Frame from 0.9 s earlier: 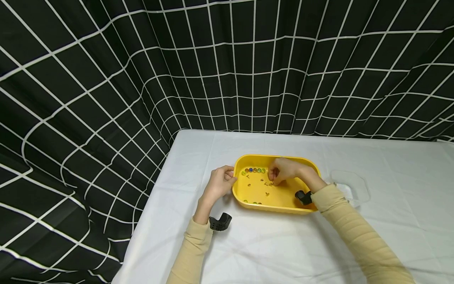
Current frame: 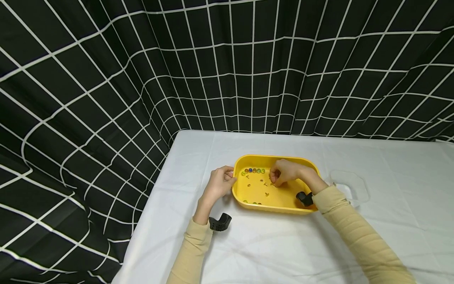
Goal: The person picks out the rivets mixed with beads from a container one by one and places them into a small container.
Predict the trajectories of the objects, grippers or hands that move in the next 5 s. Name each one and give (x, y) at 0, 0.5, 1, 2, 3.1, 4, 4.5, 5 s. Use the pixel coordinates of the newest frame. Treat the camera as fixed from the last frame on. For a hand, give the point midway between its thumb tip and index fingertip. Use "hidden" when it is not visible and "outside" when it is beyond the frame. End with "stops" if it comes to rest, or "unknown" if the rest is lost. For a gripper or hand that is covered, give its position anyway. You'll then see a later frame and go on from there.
small brass rivet: hidden hidden (279, 182) (289, 176) (306, 174) (323, 176) (332, 177) (337, 179)
right hand: (280, 184) (282, 184) (286, 180) (295, 175) (313, 173) (330, 176) (337, 177) (342, 179)

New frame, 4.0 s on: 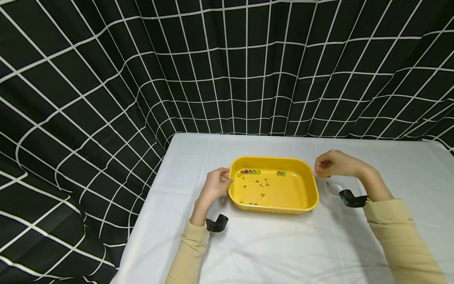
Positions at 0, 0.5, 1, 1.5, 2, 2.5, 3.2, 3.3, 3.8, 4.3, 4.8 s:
small brass rivet: (316, 175) (325, 176) (330, 178) (334, 179) (328, 188) stops
right hand: (323, 175) (330, 176) (335, 178) (340, 180) (342, 180) (335, 178) (318, 173) (315, 173) (301, 174) (291, 175) (282, 177)

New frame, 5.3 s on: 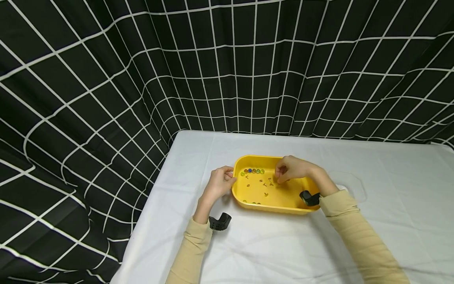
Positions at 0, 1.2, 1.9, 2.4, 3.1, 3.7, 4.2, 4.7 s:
small brass rivet: (271, 184) hidden hidden hidden (273, 187) (277, 186) (284, 183) (290, 179)
right hand: (283, 180) (276, 184) (275, 185) (275, 186) (278, 185) (284, 183) (290, 180) (296, 178)

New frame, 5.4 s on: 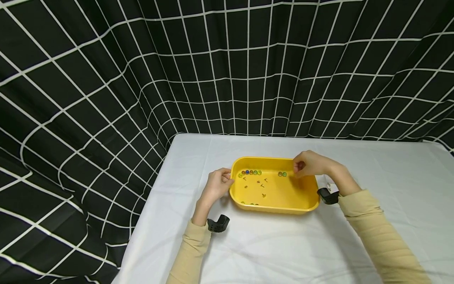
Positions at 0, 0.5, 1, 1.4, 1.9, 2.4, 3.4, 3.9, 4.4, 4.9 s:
small brass rivet: (296, 175) (303, 173) (310, 172) (315, 174) (324, 175) (329, 177) (334, 180) (330, 190) stops
right hand: (301, 174) (308, 172) (315, 172) (320, 173) (329, 175) (335, 177) (340, 180) (340, 181) (334, 176) (325, 173)

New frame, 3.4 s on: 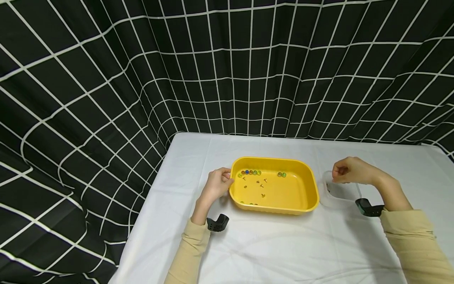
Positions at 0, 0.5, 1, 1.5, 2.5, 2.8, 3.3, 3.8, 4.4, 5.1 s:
small brass rivet: (333, 181) (330, 191) stops
right hand: (339, 182) (339, 182) (334, 178) (325, 174) (295, 177) (288, 179) (280, 183) (273, 187) (268, 192) (266, 195)

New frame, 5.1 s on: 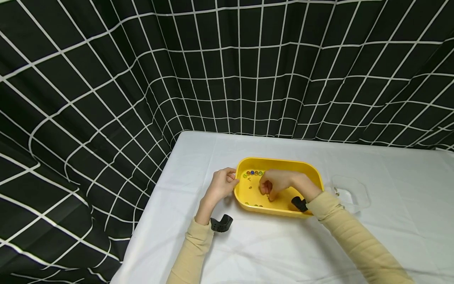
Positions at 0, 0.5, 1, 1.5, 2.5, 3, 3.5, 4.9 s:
small brass rivet: (269, 198) hidden hidden hidden (268, 198) (272, 193) (282, 188) (301, 185)
right hand: (272, 197) (273, 199) (273, 200) (272, 199) (273, 198) (277, 192) (287, 187) (306, 186)

